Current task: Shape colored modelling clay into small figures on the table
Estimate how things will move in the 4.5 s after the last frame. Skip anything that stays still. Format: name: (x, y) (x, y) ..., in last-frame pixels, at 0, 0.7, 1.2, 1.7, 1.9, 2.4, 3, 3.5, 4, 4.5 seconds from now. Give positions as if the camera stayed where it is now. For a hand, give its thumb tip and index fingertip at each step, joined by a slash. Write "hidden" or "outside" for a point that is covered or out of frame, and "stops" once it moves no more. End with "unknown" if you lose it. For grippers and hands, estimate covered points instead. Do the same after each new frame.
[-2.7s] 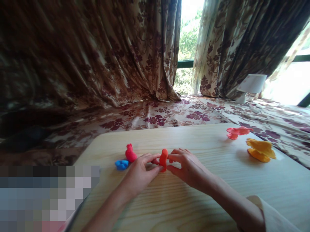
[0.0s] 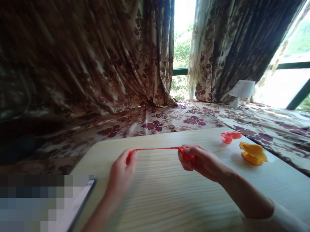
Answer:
orange clay lump: (131, 155) (155, 170) (155, 170) (148, 158) (155, 166) (161, 168) (164, 175) (165, 176) (163, 177) (163, 174)
orange clay piece with a thin looped strand: (186, 155) (171, 160) (172, 165) (174, 157) (179, 152) (178, 154) (177, 156) stops
left hand: (137, 152)/(138, 156) (161, 170)/(163, 166) (160, 170)/(163, 166) (147, 155)/(147, 151) (155, 161)/(154, 153) (165, 168)/(167, 162) (167, 176)/(168, 170) (168, 179)/(170, 176) (168, 181)/(169, 176) (168, 179)/(169, 171)
right hand: (181, 152)/(185, 162) (168, 158)/(166, 163) (168, 166)/(167, 174) (174, 156)/(174, 155) (175, 155)/(176, 155) (168, 161)/(164, 163) (168, 166)/(168, 171) (167, 168)/(169, 172) (166, 175)/(166, 177) (165, 170)/(162, 174)

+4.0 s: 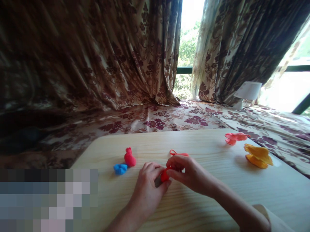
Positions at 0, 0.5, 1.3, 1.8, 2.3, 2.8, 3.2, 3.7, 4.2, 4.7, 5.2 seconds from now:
orange clay lump: (165, 175) (165, 172) (167, 169) (164, 173) (167, 172) (165, 172) (162, 174) (160, 168) (160, 170) (158, 183) (159, 174)
left hand: (170, 178)/(171, 174) (170, 176)/(172, 169) (170, 171)/(175, 161) (161, 160)/(172, 167) (167, 165)/(169, 166) (164, 173)/(164, 170) (148, 152)/(152, 153) (142, 151)/(149, 153) (143, 152)/(149, 153) (143, 152)/(149, 153) (146, 152)/(151, 153)
right hand: (168, 173)/(169, 174) (168, 168)/(165, 172) (173, 157)/(167, 157) (174, 161)/(164, 154) (172, 165)/(162, 158) (173, 172)/(164, 170) (166, 186)/(161, 167) (164, 191)/(162, 165) (164, 194)/(161, 167) (166, 202)/(159, 176) (163, 204)/(160, 172)

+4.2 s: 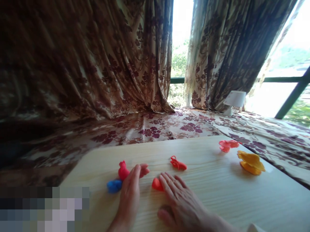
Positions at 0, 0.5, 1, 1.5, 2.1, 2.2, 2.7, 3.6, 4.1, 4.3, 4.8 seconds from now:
orange clay lump: (158, 184) (156, 199) (157, 189) (161, 202) (165, 183) (166, 183) (166, 186) (163, 187) (162, 185) (164, 186) (165, 186)
left hand: (139, 166)/(146, 166) (139, 165)/(146, 165) (142, 166)/(148, 166) (160, 200)/(165, 196) (171, 191)/(173, 177) (171, 192)/(173, 178) (168, 192)/(171, 188) (167, 192)/(168, 194) (166, 190)/(168, 184) (164, 190)/(166, 178) (165, 185)/(167, 181)
right hand: (162, 212)/(159, 181) (165, 222)/(157, 192) (162, 224)/(158, 187) (177, 182)/(167, 166) (170, 175)/(166, 179) (169, 176)/(168, 185) (168, 180)/(177, 191) (166, 187)/(161, 187) (170, 189)/(168, 190) (170, 189)/(169, 192) (167, 192)/(170, 196)

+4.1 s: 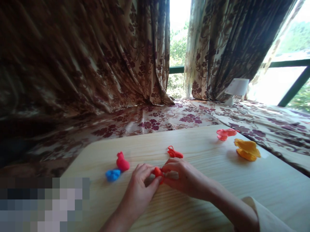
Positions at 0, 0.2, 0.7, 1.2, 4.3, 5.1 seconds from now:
orange clay lump: (158, 173) (159, 173) (160, 174) (160, 174) (159, 170) (152, 166)
left hand: (161, 177)/(163, 172) (159, 177)/(162, 166) (159, 173)/(162, 169) (160, 174)/(163, 167) (158, 175)/(161, 165) (147, 162)/(151, 164)
right hand: (165, 176)/(163, 177) (165, 176)/(164, 179) (162, 179)/(165, 182) (160, 181)/(162, 182) unknown

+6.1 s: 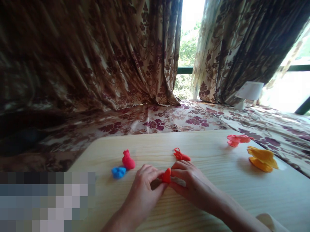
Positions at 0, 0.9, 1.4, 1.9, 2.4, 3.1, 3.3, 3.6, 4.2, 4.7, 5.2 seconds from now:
orange clay lump: (166, 176) (169, 177) (169, 175) (168, 177) (167, 176) (167, 176) (167, 177) (167, 176) (168, 176) (170, 174) (174, 177)
left hand: (167, 181)/(171, 175) (168, 182)/(167, 182) (169, 182)/(170, 170) (167, 181)/(168, 175) (167, 183)/(168, 174) (168, 181)/(169, 174) (169, 182)/(169, 175) (170, 182)/(170, 175) (170, 184)/(172, 174) (172, 183)/(176, 173) (175, 183)/(181, 174)
right hand: (169, 181)/(169, 184) (171, 182)/(173, 186) (171, 179)/(167, 181) (171, 180)/(164, 174) (171, 178)/(166, 179) (171, 177)/(166, 178) (171, 177)/(166, 176) (171, 176)/(166, 175) (172, 171)/(169, 172) (171, 176)/(167, 168) (177, 163)/(174, 172)

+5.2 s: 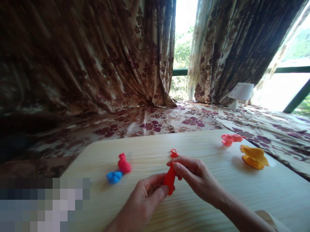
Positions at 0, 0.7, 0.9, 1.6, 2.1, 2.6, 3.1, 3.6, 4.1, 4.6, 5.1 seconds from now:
orange clay lump: (170, 180) (168, 181) (166, 176) (165, 177) (160, 177) (159, 178) (161, 181) stops
left hand: (171, 185)/(177, 176) (163, 180)/(176, 179) (171, 183)/(174, 171) (166, 183)/(168, 175) (159, 183)/(162, 176) (159, 183)/(164, 179) (161, 186)/(164, 183) (160, 185)/(164, 181) (163, 184)/(165, 183) (159, 185)/(164, 181) (160, 184)/(162, 183)
right hand: (173, 165)/(170, 174) (171, 166)/(168, 170) (170, 168)/(169, 172) (169, 176)/(165, 176) (166, 183)/(162, 179) (163, 184)/(166, 188) (163, 185)/(165, 188) (164, 182)/(164, 186) (164, 184)/(166, 187) (166, 183)/(165, 187) (164, 186)/(164, 187)

